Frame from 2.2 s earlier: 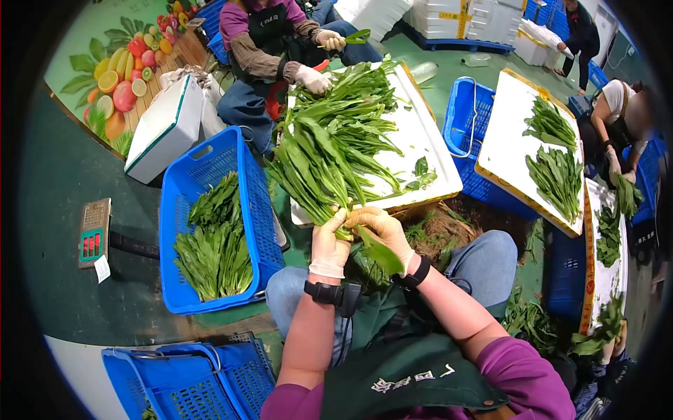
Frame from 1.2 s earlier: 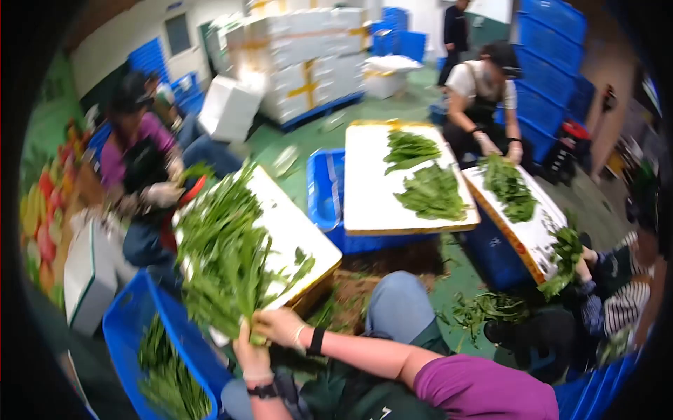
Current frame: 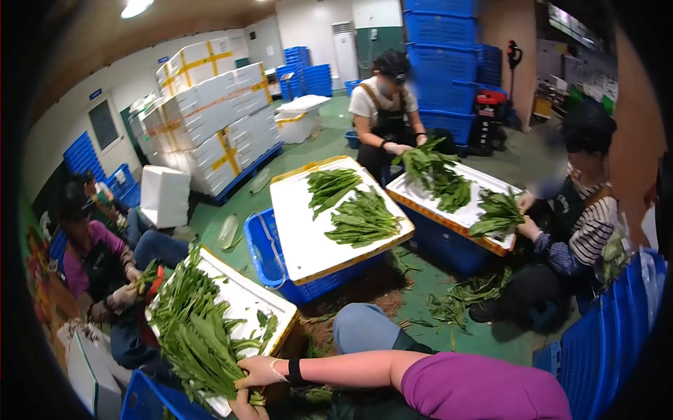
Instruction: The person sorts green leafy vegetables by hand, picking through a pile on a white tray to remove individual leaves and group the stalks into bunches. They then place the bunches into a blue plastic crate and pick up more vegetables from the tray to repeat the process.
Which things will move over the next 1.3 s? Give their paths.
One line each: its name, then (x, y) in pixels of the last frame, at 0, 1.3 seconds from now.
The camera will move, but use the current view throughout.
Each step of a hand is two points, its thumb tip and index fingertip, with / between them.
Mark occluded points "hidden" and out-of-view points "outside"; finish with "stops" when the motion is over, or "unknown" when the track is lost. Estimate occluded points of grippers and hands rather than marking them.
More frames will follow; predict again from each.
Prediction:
bunch of green leafy stalks: (208, 355) (236, 348)
left hand: (244, 387)/(245, 381) (277, 372)/(272, 369)
right hand: (238, 384)/(244, 373) (269, 364)/(277, 360)

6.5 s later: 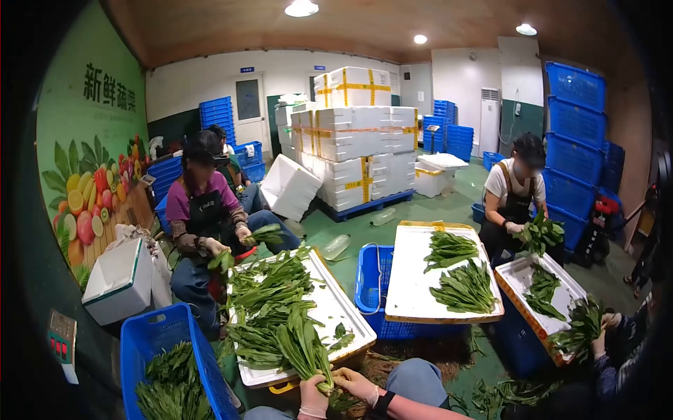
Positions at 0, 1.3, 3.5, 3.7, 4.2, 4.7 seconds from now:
bunch of green leafy stalks: (303, 349) hidden (321, 337) (301, 342) (283, 344) (291, 354)

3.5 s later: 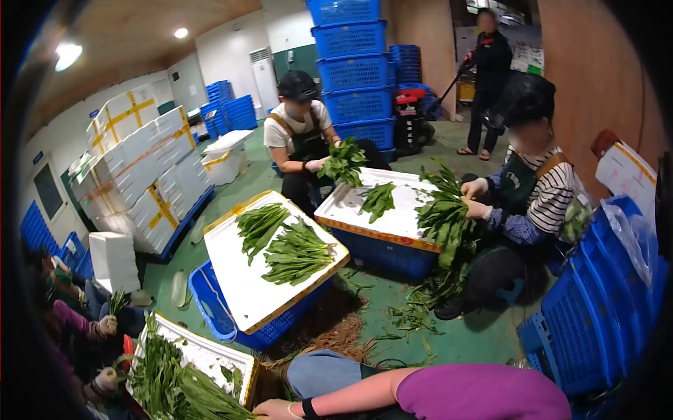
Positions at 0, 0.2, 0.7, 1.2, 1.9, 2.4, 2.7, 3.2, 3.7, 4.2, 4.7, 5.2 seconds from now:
bunch of green leafy stalks: (210, 399) (204, 415) outside outside outside (210, 419) outside (218, 412) (219, 407) (218, 402) (253, 391) (243, 394)
left hand: outside/(257, 419) outside/(246, 415) outside outside outside outside/(239, 418) outside/(240, 417) outside/(241, 419) outside/(249, 416) outside/(250, 417) (279, 419)/(269, 414) unknown
right hand: outside/(258, 419) (251, 417)/(252, 417) outside/(234, 419) (234, 419)/outside outside (237, 416)/(236, 415) (236, 412)/(235, 413) (244, 412)/(237, 411) (242, 407)/(233, 407) (240, 389)/(227, 384) (250, 347)/(244, 346) unknown

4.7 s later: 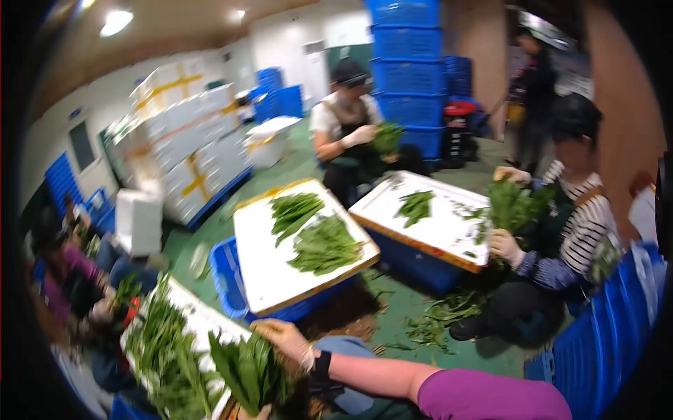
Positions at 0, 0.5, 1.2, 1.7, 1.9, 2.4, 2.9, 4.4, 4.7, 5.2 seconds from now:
bunch of green leafy stalks: (250, 373) (240, 373) (226, 374) (237, 375) (194, 392) outside (167, 403) (174, 395) (173, 392) (173, 389)

